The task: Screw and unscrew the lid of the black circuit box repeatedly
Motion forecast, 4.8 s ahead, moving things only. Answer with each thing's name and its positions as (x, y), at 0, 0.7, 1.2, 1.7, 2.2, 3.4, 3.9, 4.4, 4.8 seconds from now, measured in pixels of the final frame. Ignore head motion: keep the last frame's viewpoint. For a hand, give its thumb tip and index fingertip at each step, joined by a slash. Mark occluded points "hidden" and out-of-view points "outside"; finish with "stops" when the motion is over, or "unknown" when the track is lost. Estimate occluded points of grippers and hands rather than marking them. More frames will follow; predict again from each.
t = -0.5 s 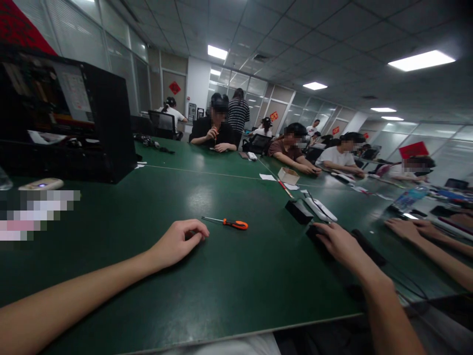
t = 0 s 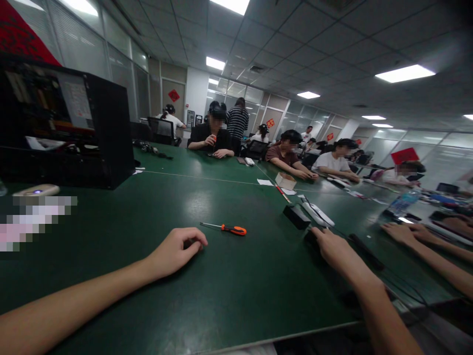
orange and black screwdriver: (228, 229) (228, 229) (228, 229) (228, 229) (228, 229) (229, 214) (254, 215) (238, 225) (238, 220)
black circuit box: (296, 218) (296, 218) (296, 218) (295, 216) (245, 246) (218, 265) (214, 264) stops
flat black box lid: (299, 213) (299, 213) (299, 213) (295, 209) (245, 237) (218, 258) (215, 256) stops
left hand: (202, 243)/(206, 248) (203, 255)/(210, 263) (204, 256)/(209, 265) (200, 275)/(209, 286) (206, 257)/(214, 229) (218, 281)/(235, 263) (215, 272)/(227, 249) (219, 267)/(225, 252) (219, 267)/(225, 252)
right hand: (323, 240)/(310, 234) (313, 235)/(319, 235) (315, 228)/(319, 227) (293, 218)/(299, 217) (259, 256)/(261, 245) (236, 215)/(229, 214) (252, 214)/(255, 211) (237, 221)/(240, 217) (236, 216)/(239, 212)

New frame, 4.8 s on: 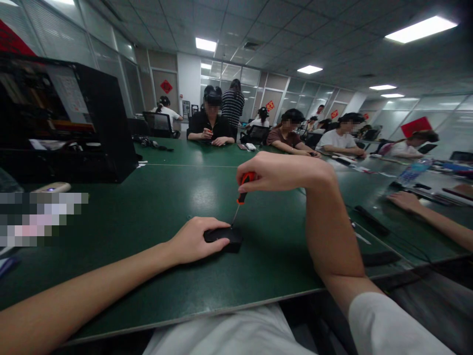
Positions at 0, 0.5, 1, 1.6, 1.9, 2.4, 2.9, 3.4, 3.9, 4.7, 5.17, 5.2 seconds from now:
orange and black screwdriver: (242, 197) (240, 199) (241, 203) (236, 200) (238, 201) (237, 201) (230, 209) (228, 210) (229, 212) stops
left hand: (227, 242)/(232, 229) (228, 241)/(233, 229) (228, 241)/(232, 229) (228, 242)/(232, 229) (227, 241)/(231, 229) (227, 242)/(230, 228) (224, 247)/(223, 232) stops
right hand: (240, 192)/(242, 190) (242, 195)/(237, 195) (238, 197)/(233, 198) (236, 204)/(228, 196) (244, 196)/(229, 198) (237, 199)/(233, 198) (234, 202)/(229, 207) (231, 204)/(227, 209) (232, 208)/(229, 211) (235, 208)/(233, 214) stops

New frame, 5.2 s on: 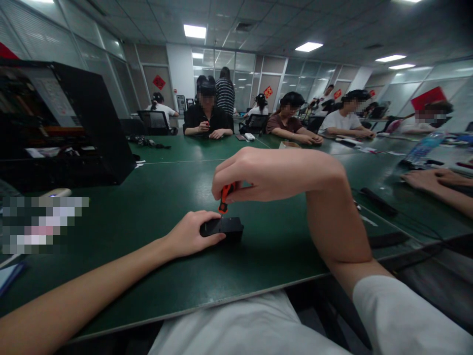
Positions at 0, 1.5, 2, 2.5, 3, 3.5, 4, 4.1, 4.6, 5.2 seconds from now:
orange and black screwdriver: (223, 205) (215, 207) (218, 201) (219, 203) (217, 206) (221, 206) (253, 200) (251, 200) (249, 195) (256, 200)
left hand: (224, 235)/(223, 222) (220, 220)/(226, 225) (221, 221)/(224, 223) (221, 223)/(224, 223) (221, 223)/(222, 225) (226, 227)/(230, 222) (226, 233)/(227, 221) stops
right hand: (227, 201)/(225, 207) (218, 205)/(203, 201) (226, 193)/(210, 183) (223, 194)/(223, 193) (225, 202)/(226, 212) (230, 205)/(227, 209) (262, 197)/(257, 201) (259, 199)/(252, 204) (256, 194)/(248, 199) (255, 211)/(258, 205)

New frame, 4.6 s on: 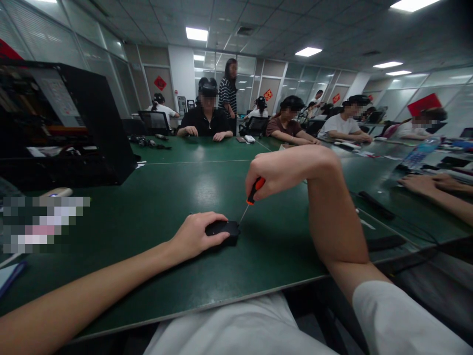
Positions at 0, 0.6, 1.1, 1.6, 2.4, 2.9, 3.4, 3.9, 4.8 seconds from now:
orange and black screwdriver: (252, 197) (257, 202) (241, 212) (237, 211) (236, 212) (236, 204) stops
black circuit box: (222, 234) (222, 232) (223, 233) (216, 231) (218, 229) (219, 228) (220, 227) (220, 231) (234, 207)
flat black box lid: (222, 228) (222, 226) (223, 226) (216, 225) (218, 223) (218, 221) (220, 220) (219, 221) (199, 193)
left hand: (227, 234)/(228, 222) (226, 233)/(227, 222) (227, 232)/(227, 220) (211, 234)/(213, 220) (215, 231)/(217, 217) (216, 227)/(217, 216) (217, 226)/(217, 217) (215, 221)/(219, 213) (193, 191)/(197, 202)
right hand: (258, 196)/(250, 201) (255, 212)/(258, 206) (237, 218)/(244, 209) (231, 217)/(241, 208) (235, 218)/(238, 215) (236, 209)/(243, 207) unknown

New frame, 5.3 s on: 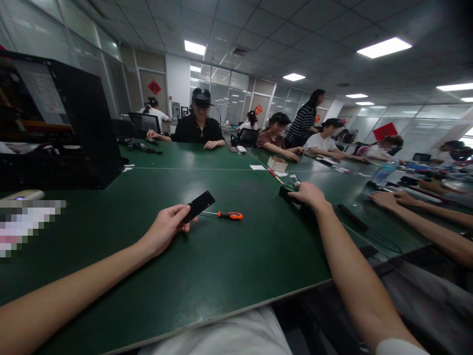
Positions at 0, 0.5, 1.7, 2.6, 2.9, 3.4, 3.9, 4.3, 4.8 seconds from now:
orange and black screwdriver: (225, 215) (225, 215) (225, 215) (225, 215) (225, 215) (225, 215) (225, 215) (225, 215) (232, 207)
flat black box lid: (197, 206) (215, 226) (291, 191) (289, 192) (292, 191) (292, 193) (292, 193) (292, 193) hidden
black circuit box: (317, 217) (317, 217) hidden hidden hidden hidden (311, 222) (207, 245) (207, 242)
left hand: (196, 207)/(196, 213) (207, 231)/(207, 232) (203, 234)/(212, 234) (204, 241)/(212, 245) (203, 242)/(212, 246) (204, 243)/(212, 247) (205, 242)/(214, 243) (213, 250)/(216, 226) (213, 244)/(216, 231)
right hand: (290, 194)/(295, 192) (226, 203)/(215, 211) (286, 190)/(289, 189) (280, 194)/(281, 189) (285, 191)/(287, 187) (291, 192)/(291, 191) (316, 232)/(317, 229) (236, 226)/(234, 216) (234, 202)/(236, 200)

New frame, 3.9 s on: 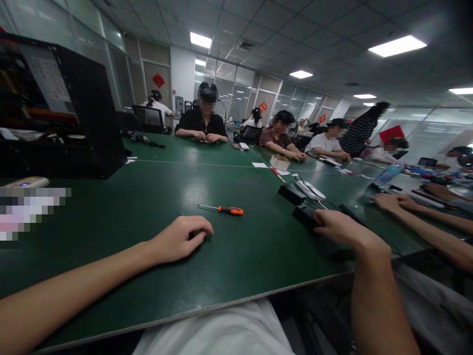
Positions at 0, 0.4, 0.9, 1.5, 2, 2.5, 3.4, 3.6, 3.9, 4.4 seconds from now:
orange and black screwdriver: (226, 210) (226, 210) (233, 200) (226, 198) (225, 196) (227, 196) (229, 199) (223, 196) (222, 198) (216, 207)
black circuit box: (310, 219) (207, 236) stops
left hand: (205, 234)/(213, 236) (213, 242)/(217, 219) (213, 237)/(216, 224) (214, 237)/(218, 225) (214, 237)/(218, 225) (214, 237)/(218, 225) (211, 242)/(216, 225) stops
right hand: (315, 230)/(316, 226) (236, 220)/(235, 210) (235, 196)/(237, 194) (227, 191)/(230, 192) (226, 189)/(228, 189) (234, 192)/(227, 190) (223, 197)/(218, 196) (230, 198)/(214, 194) (233, 195)/(215, 194) (217, 202)/(217, 204)

